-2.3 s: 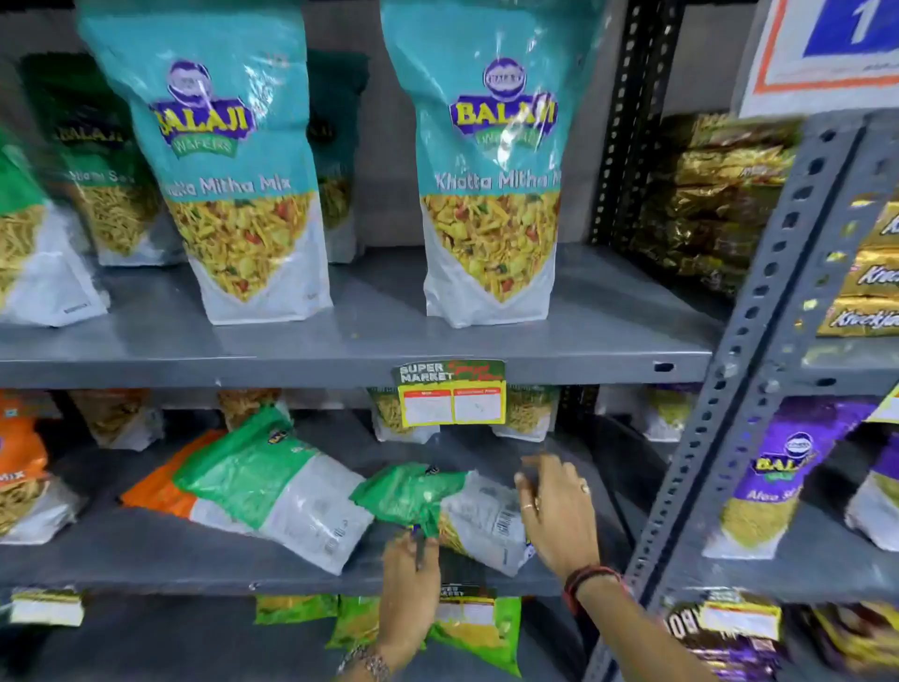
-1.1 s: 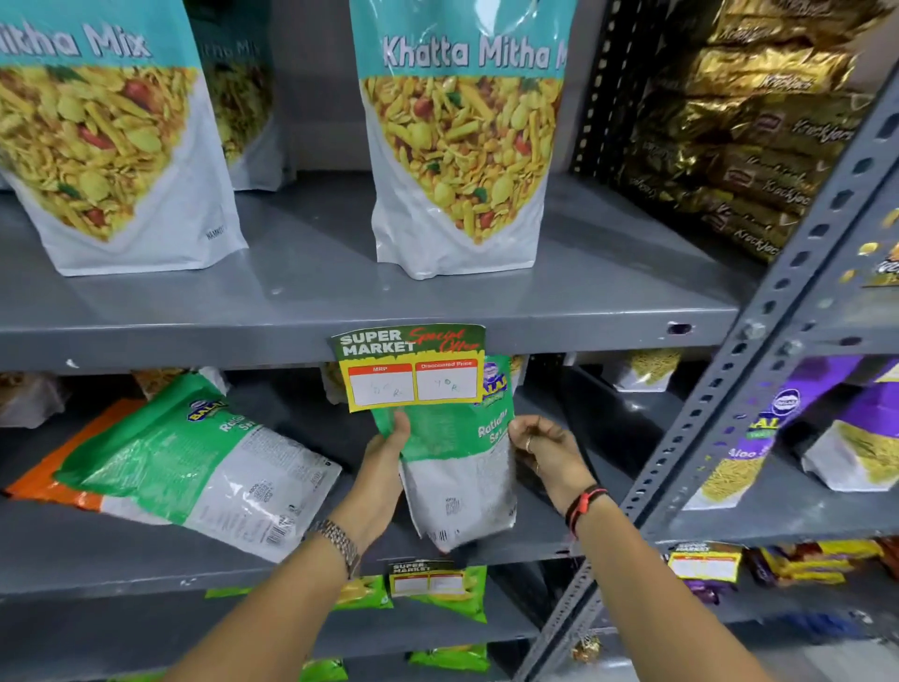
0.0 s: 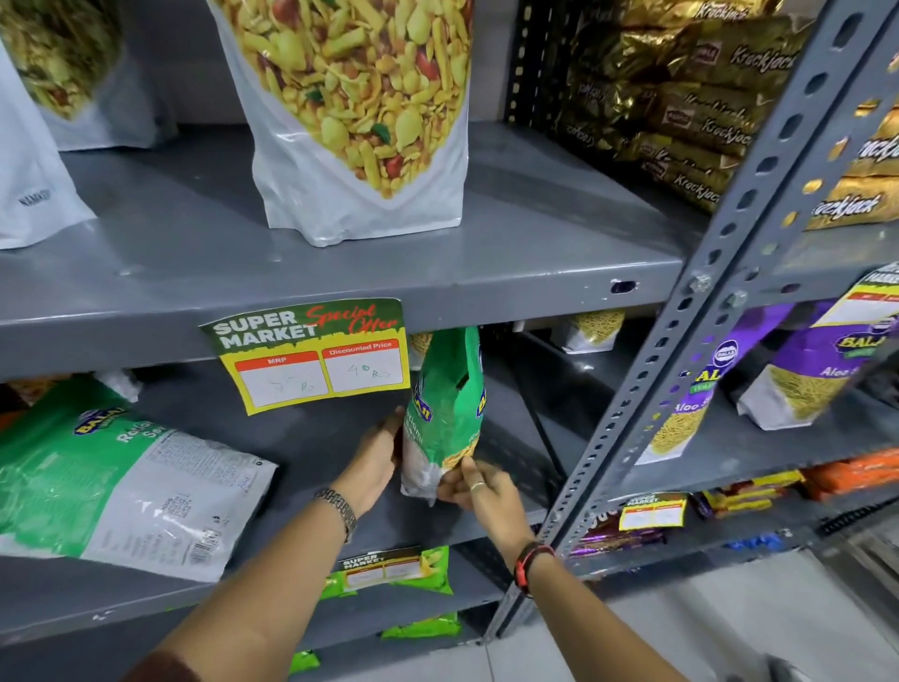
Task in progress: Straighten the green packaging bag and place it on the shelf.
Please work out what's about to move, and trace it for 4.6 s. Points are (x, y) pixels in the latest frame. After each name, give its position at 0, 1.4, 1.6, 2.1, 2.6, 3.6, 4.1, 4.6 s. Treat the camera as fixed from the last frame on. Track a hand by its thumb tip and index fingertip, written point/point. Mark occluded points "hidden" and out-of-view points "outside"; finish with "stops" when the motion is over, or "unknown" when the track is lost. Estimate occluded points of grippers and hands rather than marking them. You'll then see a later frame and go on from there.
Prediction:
green Balaji Ratlami Sev bag: (444, 411) (494, 406) stops
green Balaji Ratlami Sev bag: (112, 485) (112, 485) (112, 485) (112, 488) (222, 425) (234, 445) (234, 437) (248, 434)
left hand: (405, 412)/(422, 417) (263, 569)/(243, 582) (99, 584)/(128, 564) (108, 532)/(149, 529) (177, 433)/(188, 426) (217, 445)/(233, 443) (208, 507)/(238, 495) (173, 485)/(217, 476)
right hand: (465, 462)/(449, 484) (402, 498)/(392, 494) (299, 463)/(289, 475) (207, 431)/(216, 442) (316, 434)/(301, 418) (317, 478)/(293, 501) (324, 408)/(297, 420) (316, 496)/(322, 482)

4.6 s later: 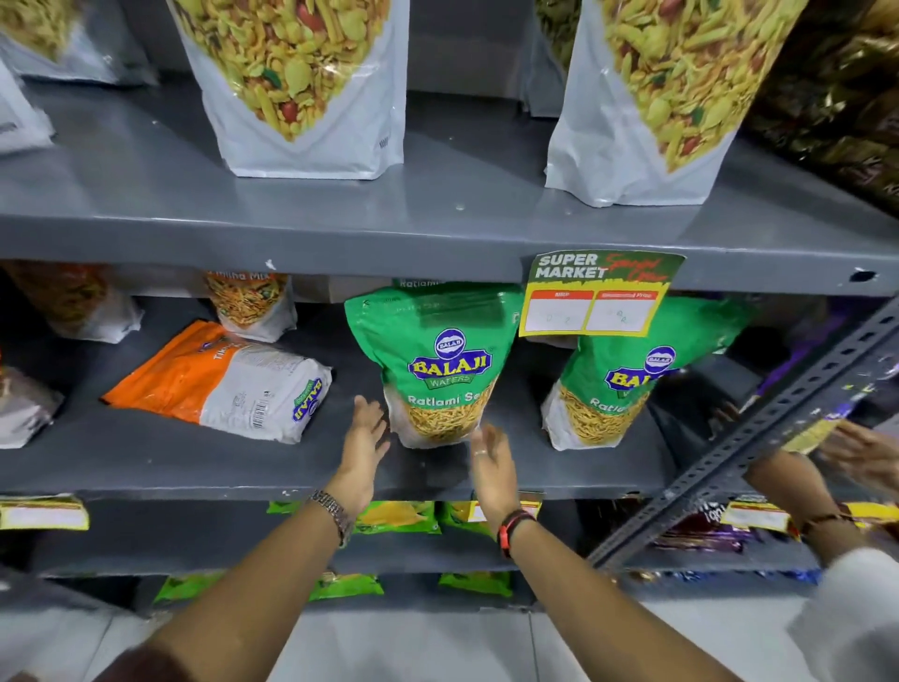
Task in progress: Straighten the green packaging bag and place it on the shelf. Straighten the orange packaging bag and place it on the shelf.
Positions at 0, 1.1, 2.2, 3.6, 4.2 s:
orange Balaji Tikha Mitha Mix bag: (222, 382) (187, 378) (226, 352) (228, 365) (246, 353)
left hand: (360, 397)/(379, 400) (188, 403)/(200, 418) (160, 358)/(183, 356) (184, 400)/(232, 390) (101, 419)/(148, 417)
right hand: (474, 429)/(472, 420) (272, 340)/(289, 348) (318, 383)/(309, 381) (292, 354)/(262, 350) (276, 444)/(273, 444)

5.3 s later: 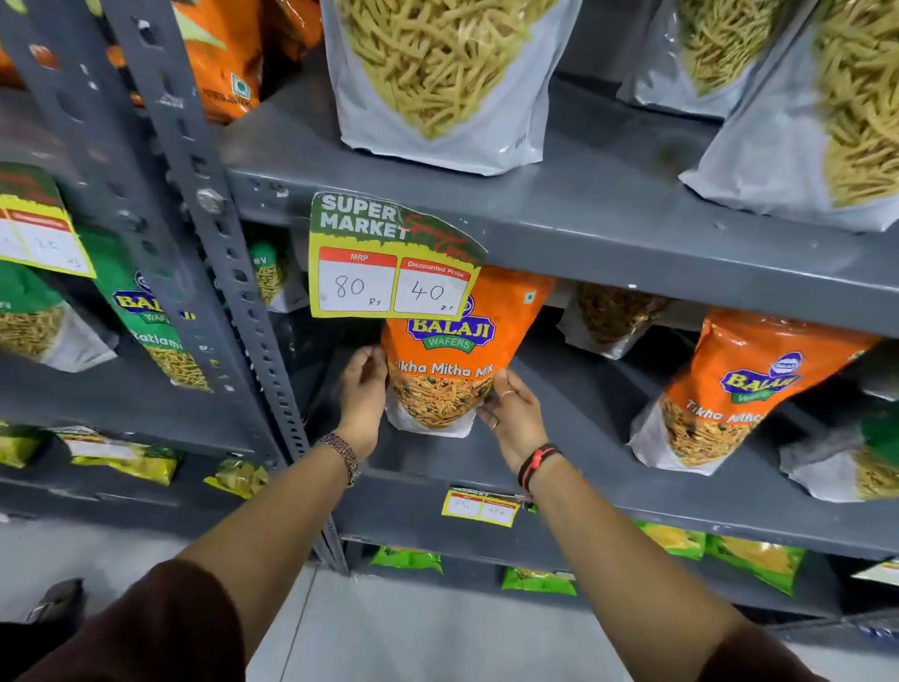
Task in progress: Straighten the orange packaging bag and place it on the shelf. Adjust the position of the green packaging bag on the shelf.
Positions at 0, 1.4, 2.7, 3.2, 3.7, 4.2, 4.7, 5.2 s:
green Balaji Ratlami Sev bag: (850, 457) (850, 457) (850, 457) (850, 457) outside outside stops
orange Balaji Tikha Mitha Mix bag: (737, 394) (729, 395) (645, 384) stops
orange Balaji Tikha Mitha Mix bag: (449, 352) (414, 343) (414, 343) (414, 343) (414, 343) (414, 343) hidden hidden
left hand: (379, 351)/(389, 352) (664, 426)/(658, 412) (584, 463)/(585, 456) (823, 501)/(794, 480) (857, 455)/(813, 438) (830, 478)/(799, 469) outside outside
right hand: (498, 372)/(479, 371) (794, 425)/(742, 406) (790, 502)/(762, 491) outside outside/(898, 457) outside outside outside

